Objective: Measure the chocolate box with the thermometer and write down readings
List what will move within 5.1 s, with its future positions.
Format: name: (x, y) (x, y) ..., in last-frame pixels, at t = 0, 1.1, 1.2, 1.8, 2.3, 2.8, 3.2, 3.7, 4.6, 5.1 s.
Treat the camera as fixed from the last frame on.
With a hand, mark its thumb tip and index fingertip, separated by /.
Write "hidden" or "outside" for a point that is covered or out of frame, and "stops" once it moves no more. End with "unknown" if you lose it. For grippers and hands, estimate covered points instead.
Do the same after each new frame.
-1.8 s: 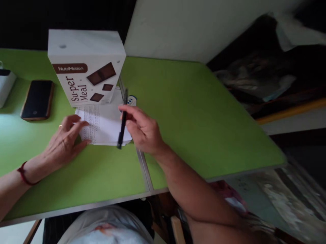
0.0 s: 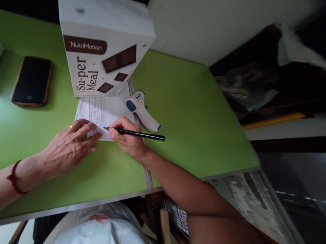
black pen: (135, 134) (136, 132) (138, 132) (138, 131) (138, 131) (138, 131) (137, 131) (144, 134) (129, 125) (129, 125)
left hand: (95, 145)/(101, 136) (96, 145)/(100, 136) (96, 145)/(100, 136) (95, 145)/(100, 135) (95, 145)/(100, 136) (95, 145)/(100, 136) (96, 145)/(100, 136) (95, 145)/(100, 136) (95, 143)/(95, 138) (94, 136)/(89, 138)
right hand: (109, 129)/(112, 132) (112, 127)/(114, 132) (113, 127)/(114, 132) (113, 127)/(115, 132) (114, 127)/(117, 132) (114, 126)/(116, 131) (114, 126)/(116, 131) (123, 119)/(120, 116) (137, 117)/(137, 100) unknown

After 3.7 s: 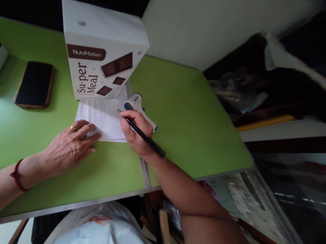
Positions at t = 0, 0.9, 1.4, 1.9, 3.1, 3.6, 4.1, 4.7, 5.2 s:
white and blue infrared thermometer: (139, 108) (139, 108) (139, 108) (135, 101) (121, 109) (120, 109) (121, 109) (125, 109) (129, 108)
black pen: (142, 134) (126, 126) stops
left hand: (95, 145)/(100, 137) (95, 143)/(94, 139) (94, 136)/(89, 139) unknown
right hand: (122, 120)/(119, 117) (135, 118)/(135, 102) unknown

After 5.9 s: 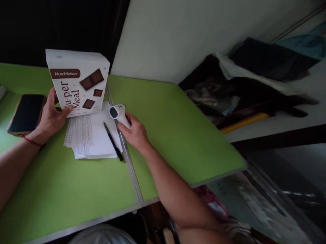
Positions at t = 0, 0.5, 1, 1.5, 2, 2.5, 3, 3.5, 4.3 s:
black pen: (114, 142) (114, 142) (110, 132) (111, 133) (137, 145) (123, 153) (120, 153) stops
left hand: (76, 106)/(64, 91) (71, 110)/(58, 106) (82, 162)/(87, 152) (80, 160)/(89, 152) (81, 162)/(89, 155) (84, 164)/(90, 159) (86, 165)/(90, 159) stops
right hand: (118, 123)/(121, 116) (117, 125)/(120, 116) (111, 134)/(102, 128) (116, 133)/(108, 118) (125, 135)/(113, 126) (98, 151)/(103, 150) stops

